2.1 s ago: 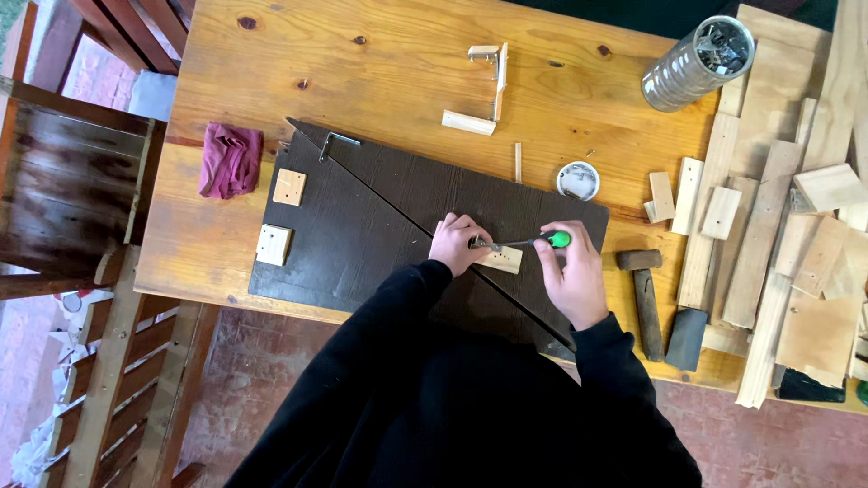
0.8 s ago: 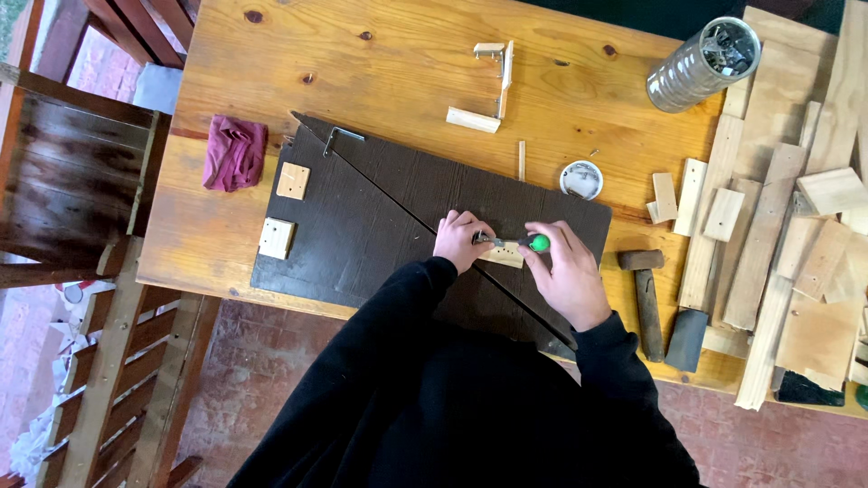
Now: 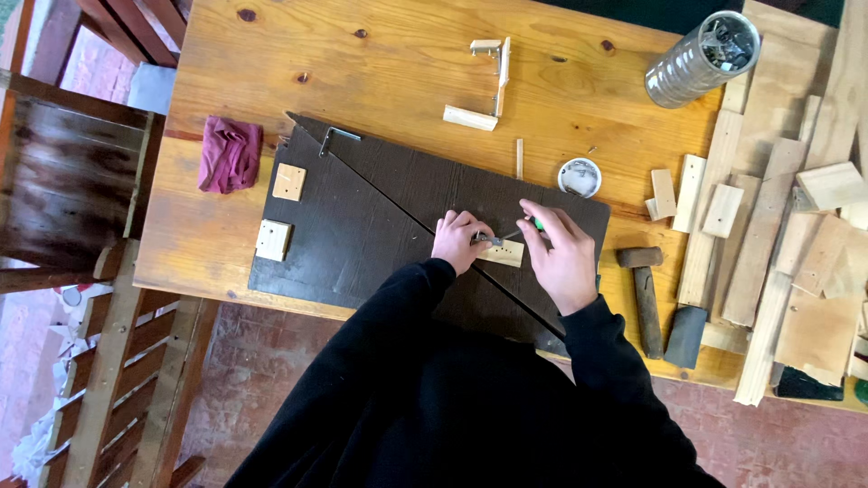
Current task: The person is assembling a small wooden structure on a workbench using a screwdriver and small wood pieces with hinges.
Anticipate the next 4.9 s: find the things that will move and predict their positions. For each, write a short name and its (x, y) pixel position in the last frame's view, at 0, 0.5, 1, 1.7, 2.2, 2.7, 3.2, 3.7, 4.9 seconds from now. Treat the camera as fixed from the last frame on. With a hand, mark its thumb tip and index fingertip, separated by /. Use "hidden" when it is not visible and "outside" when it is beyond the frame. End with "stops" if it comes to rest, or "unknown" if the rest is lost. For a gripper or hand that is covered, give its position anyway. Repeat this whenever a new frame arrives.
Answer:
right hand: (522, 222)/(520, 201) (506, 240)/(484, 218) (526, 224)/(520, 201) (535, 218)/(525, 196) (535, 230)/(514, 206) (556, 204)/(545, 219) (536, 204)/(531, 210) (565, 204)/(543, 214) (544, 215)/(533, 202)

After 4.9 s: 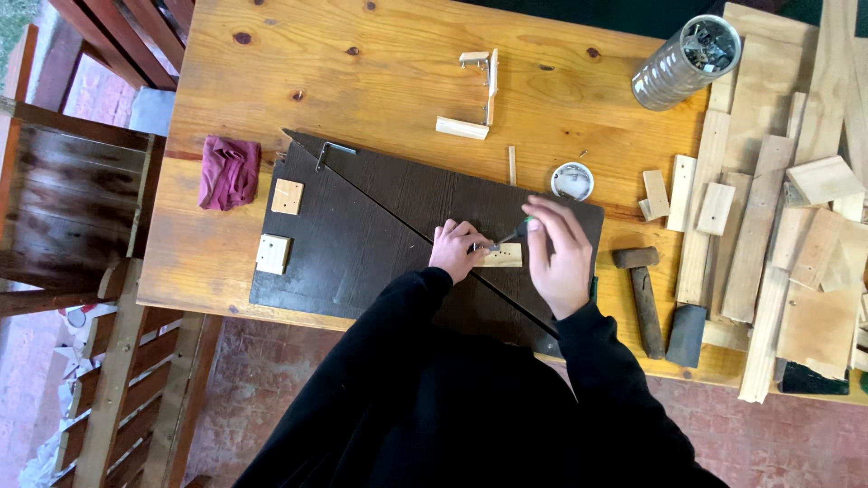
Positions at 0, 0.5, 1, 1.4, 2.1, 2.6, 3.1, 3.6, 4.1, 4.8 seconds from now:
green-handled screwdriver: (523, 228) (514, 234) (516, 240) (526, 233) (551, 227) (544, 262) (593, 186) (554, 212) (524, 232) (521, 234)
left hand: (488, 252)/(486, 246) (487, 252)/(486, 246) (487, 252)/(487, 238) (481, 273)/(475, 244) stops
right hand: (534, 218)/(523, 205) (512, 234)/(509, 212) (514, 235)/(512, 218) (525, 231)/(522, 211) (550, 226)/(539, 210) (504, 251)/(507, 245) (578, 185)/(589, 173) (550, 209)/(557, 188) (513, 232)/(521, 216) (510, 235)/(516, 218)

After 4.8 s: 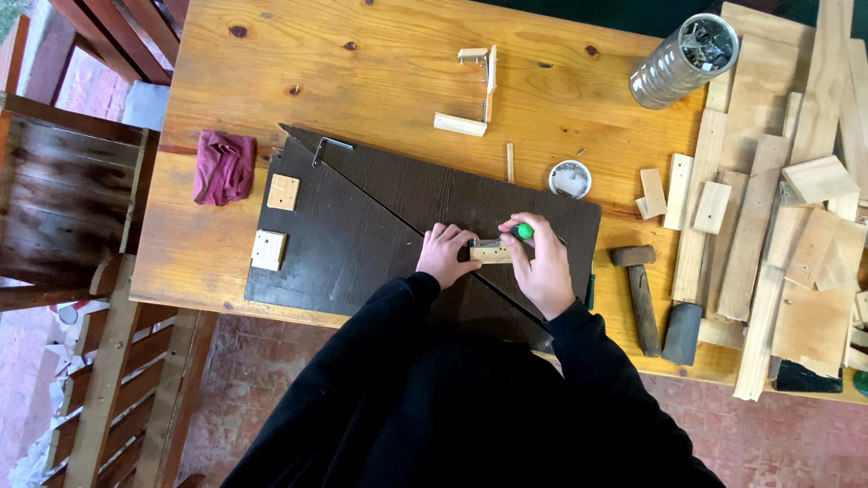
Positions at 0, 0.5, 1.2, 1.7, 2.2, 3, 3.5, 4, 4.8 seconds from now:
green-handled screwdriver: (519, 233) (519, 234) (517, 234) (509, 232) (507, 237) (506, 232) (517, 236) (521, 228) (498, 229)
left hand: (478, 268)/(476, 241) (479, 269)/(477, 241) (479, 268)/(476, 240) (480, 268)/(476, 240) (479, 268)/(476, 239) (482, 265)/(476, 239) (478, 251)/(474, 242) stops
right hand: (508, 234)/(514, 217) (508, 236)/(512, 218) (507, 239)/(508, 217) (510, 239)/(500, 216) (495, 240)/(498, 219) (497, 233)/(489, 210) (509, 234)/(499, 221) (519, 221)/(502, 220) (493, 214)/(493, 230)

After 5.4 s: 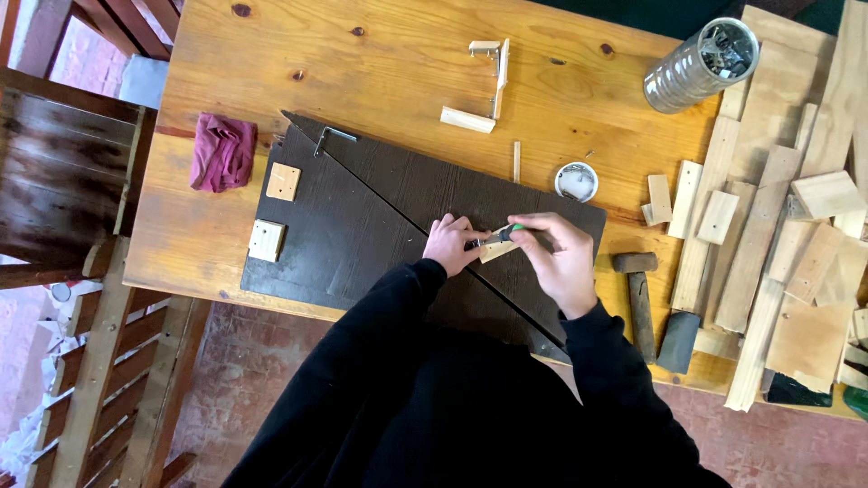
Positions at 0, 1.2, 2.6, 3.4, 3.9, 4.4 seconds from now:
green-handled screwdriver: (509, 232) (507, 234) (533, 257) (569, 221) (579, 250) (580, 249)
metal L-shaped bracket: (487, 240) (488, 239) (478, 237) (487, 240) (352, 162) (341, 131)
left hand: (479, 251)/(486, 238) (479, 249)/(486, 238) (478, 250)/(478, 239) (478, 244)/(481, 235) (345, 166)/(345, 159) (329, 134)/(324, 119)
right hand: (512, 235)/(511, 224) (513, 239)/(502, 207) (491, 251)/(489, 245) (554, 213)/(552, 208) (562, 233)/(561, 232) (565, 234)/(562, 232)

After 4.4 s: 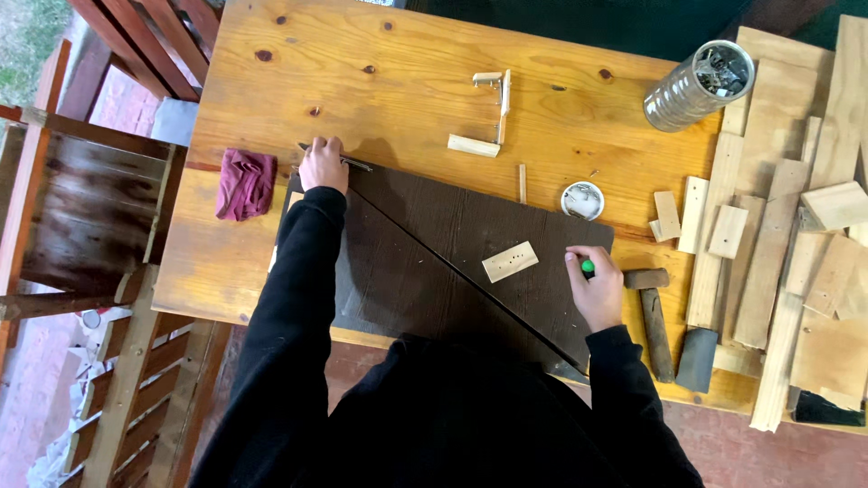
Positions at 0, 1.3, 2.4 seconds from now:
green-handled screwdriver: (587, 268) (587, 288) (564, 280)
rectangular wood block with holes: (510, 262) (420, 240) (323, 286)
left hand: (343, 166)/(338, 152) (421, 259)/(406, 237) (297, 268)/(266, 243)
right hand: (571, 253)/(568, 252) (569, 274)/(569, 272) (543, 265)/(541, 263)

